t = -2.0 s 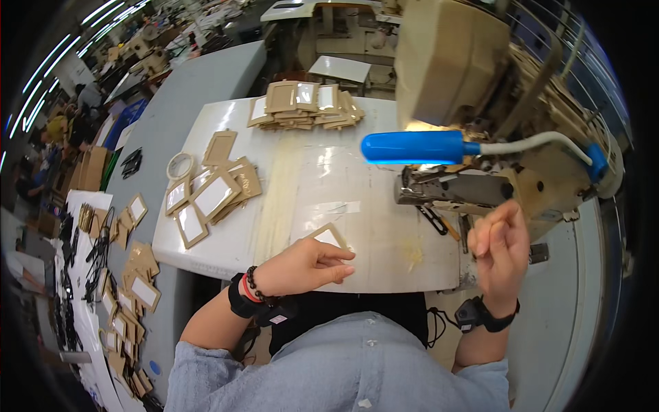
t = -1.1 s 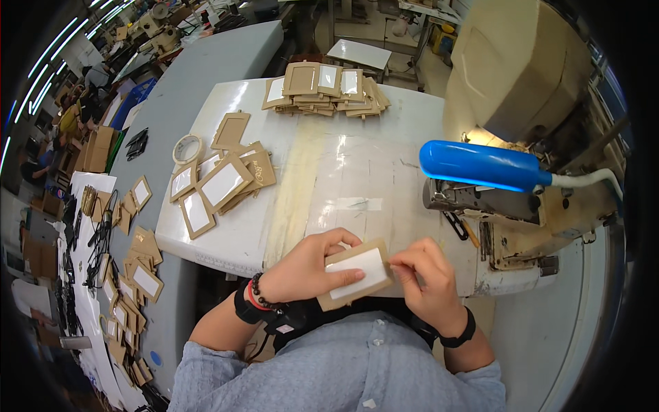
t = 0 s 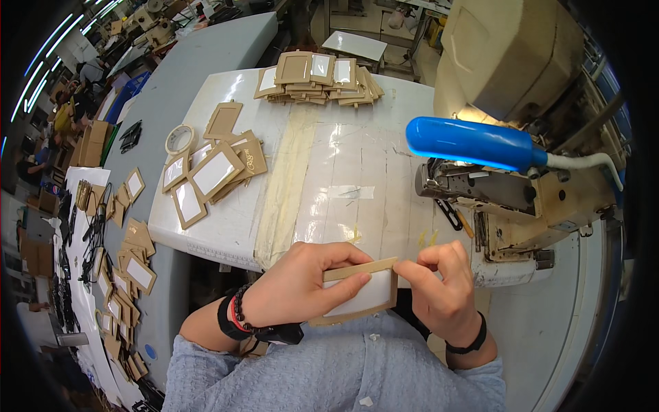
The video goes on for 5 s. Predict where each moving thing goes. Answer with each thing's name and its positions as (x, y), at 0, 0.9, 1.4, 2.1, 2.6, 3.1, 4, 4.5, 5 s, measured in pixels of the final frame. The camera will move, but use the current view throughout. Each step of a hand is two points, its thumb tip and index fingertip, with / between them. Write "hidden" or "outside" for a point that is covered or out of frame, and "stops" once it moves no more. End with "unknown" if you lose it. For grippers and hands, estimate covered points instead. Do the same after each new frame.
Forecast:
tan card holder with clear window: (353, 293) (349, 293) (354, 285) (353, 297) (352, 314) (352, 320) (370, 277) stops
left hand: (365, 282)/(367, 270) (361, 282)/(362, 271) (365, 271)/(367, 263) (366, 280)/(365, 278) (367, 302)/(370, 297) (366, 305)/(367, 302) (368, 251)/(372, 252) stops
right hand: (414, 279)/(401, 265) (403, 276)/(392, 271) (405, 269)/(395, 263) (398, 271)/(395, 269) (390, 293)/(389, 290) (392, 297)/(391, 296) (396, 266)/(403, 265) (394, 262)/(401, 263) (392, 260)/(398, 260)

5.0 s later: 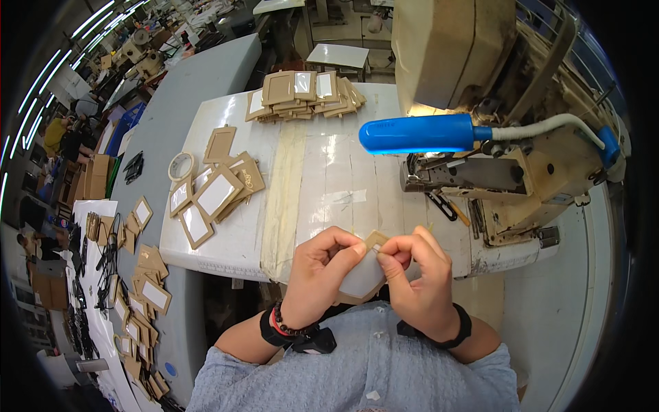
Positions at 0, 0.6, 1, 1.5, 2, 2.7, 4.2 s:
tan card holder with clear window: (361, 270) (363, 263) (366, 260) (368, 256) (364, 259) (370, 257) (365, 261)
left hand: (359, 247)/(361, 249) (362, 243)/(365, 243) (365, 238)/(369, 238) (366, 240)/(367, 235) (359, 236)/(365, 235) (367, 239)/(370, 237) (357, 236)/(362, 236)
right hand: (384, 254)/(389, 253) (381, 249)/(385, 248) (383, 244)/(387, 243) (381, 241)/(385, 238) (380, 243)/(383, 240) (382, 242)/(387, 240) (376, 246)/(379, 243)

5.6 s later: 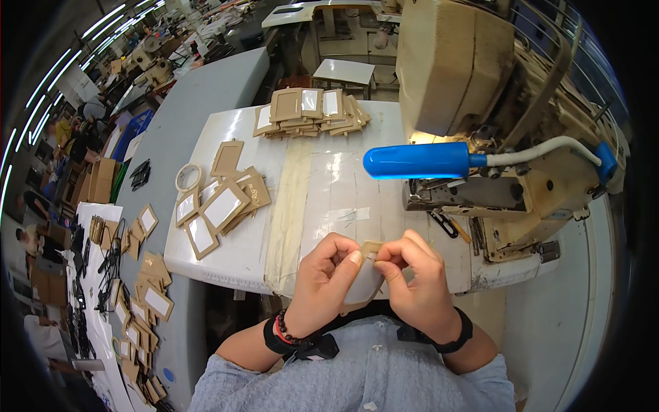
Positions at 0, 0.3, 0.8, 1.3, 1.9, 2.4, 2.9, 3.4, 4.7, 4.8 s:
tan card holder with clear window: (364, 277) (363, 275) (366, 276) (366, 276) (364, 270) (365, 264) (368, 292) (361, 309) (350, 313) (351, 319)
left hand: (358, 255)/(359, 255) (359, 254)/(362, 254) (363, 258)/(366, 256) (363, 258)/(366, 256) (361, 258)/(361, 246) (373, 272)/(372, 238) (370, 288)/(378, 267) (363, 306)/(380, 287) (358, 307)/(370, 288) (360, 310)/(366, 298)
right hand: (382, 261)/(385, 262) (381, 258)/(385, 258) (382, 259)/(386, 259) (375, 259)/(381, 259) (377, 251)/(382, 251) (384, 249)/(388, 249) (390, 258)/(388, 256) (411, 226)/(404, 237) (403, 280)/(397, 275) (395, 289)/(394, 283)

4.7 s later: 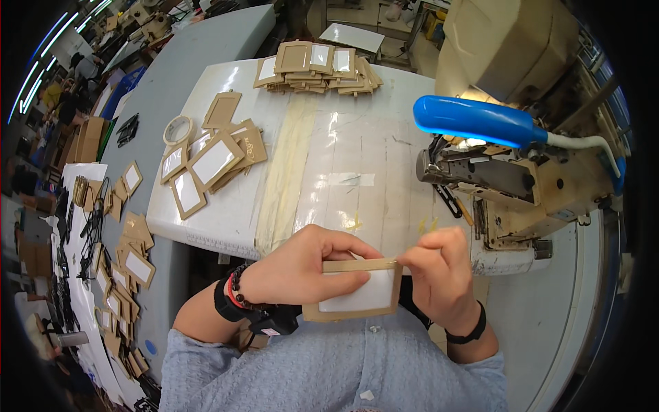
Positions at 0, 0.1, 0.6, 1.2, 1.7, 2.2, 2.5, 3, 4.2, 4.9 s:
tan card holder with clear window: (353, 289) (353, 296) (349, 321) (349, 326) (349, 328) (345, 329) stops
left hand: (363, 283)/(376, 262) (365, 287)/(370, 273) (367, 307)/(366, 295) (365, 315)/(365, 305) (366, 315)/(367, 305) (368, 315)/(370, 303) (367, 320)/(373, 308) stops
right hand: (413, 256)/(410, 251) (403, 266)/(403, 259) (400, 298)/(395, 295) (406, 303)/(399, 298) (406, 305)/(400, 304) (396, 307)/(394, 312) (390, 301)/(387, 305) (387, 306)/(386, 307) (394, 307)/(386, 312) (397, 309)/(392, 309)

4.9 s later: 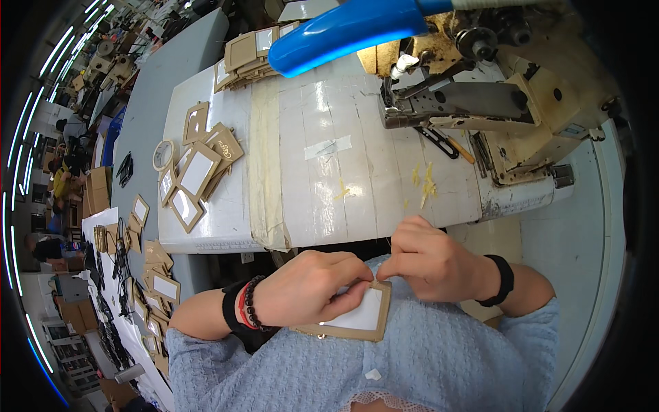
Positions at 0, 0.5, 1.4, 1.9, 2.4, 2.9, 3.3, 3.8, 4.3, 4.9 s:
tan card holder with clear window: (345, 309) (346, 312) (347, 312) (347, 312) (345, 307) (342, 299) (347, 292) (354, 295) (355, 307) (356, 293)
left hand: (363, 290)/(368, 282) (363, 292)/(368, 284) (366, 293)/(369, 285) (367, 291)/(371, 282) (365, 284)/(364, 277) (360, 271)/(360, 267) (363, 265)/(365, 263) (372, 270)/(372, 273) (373, 278)/(368, 284) (376, 255)/(375, 257)
right hand: (398, 274)/(390, 276) (398, 276)/(389, 279) (397, 274)/(389, 276) (395, 264)/(391, 264) (392, 270)/(388, 270) (383, 276)/(380, 272) (388, 279)/(391, 270) (394, 278)/(386, 276) (397, 301)/(388, 296) (379, 310)/(370, 303)

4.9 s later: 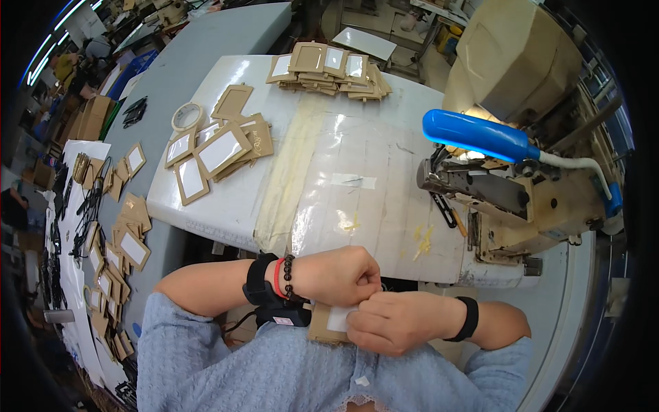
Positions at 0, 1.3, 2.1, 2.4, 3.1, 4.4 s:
tan card holder with clear window: (348, 317) (370, 259) (369, 258) (372, 256) (377, 256) (379, 258)
left hand: (373, 289)/(370, 291) (357, 238)/(358, 230) (367, 235)/(365, 224) (368, 239)/(368, 221) (371, 241)/(377, 226) (375, 245)/(375, 238)
right hand: (367, 336)/(363, 329) (405, 313)/(406, 307) (395, 243)/(400, 239) (396, 241)/(401, 237) (391, 255)/(399, 254) (393, 246)/(399, 247)

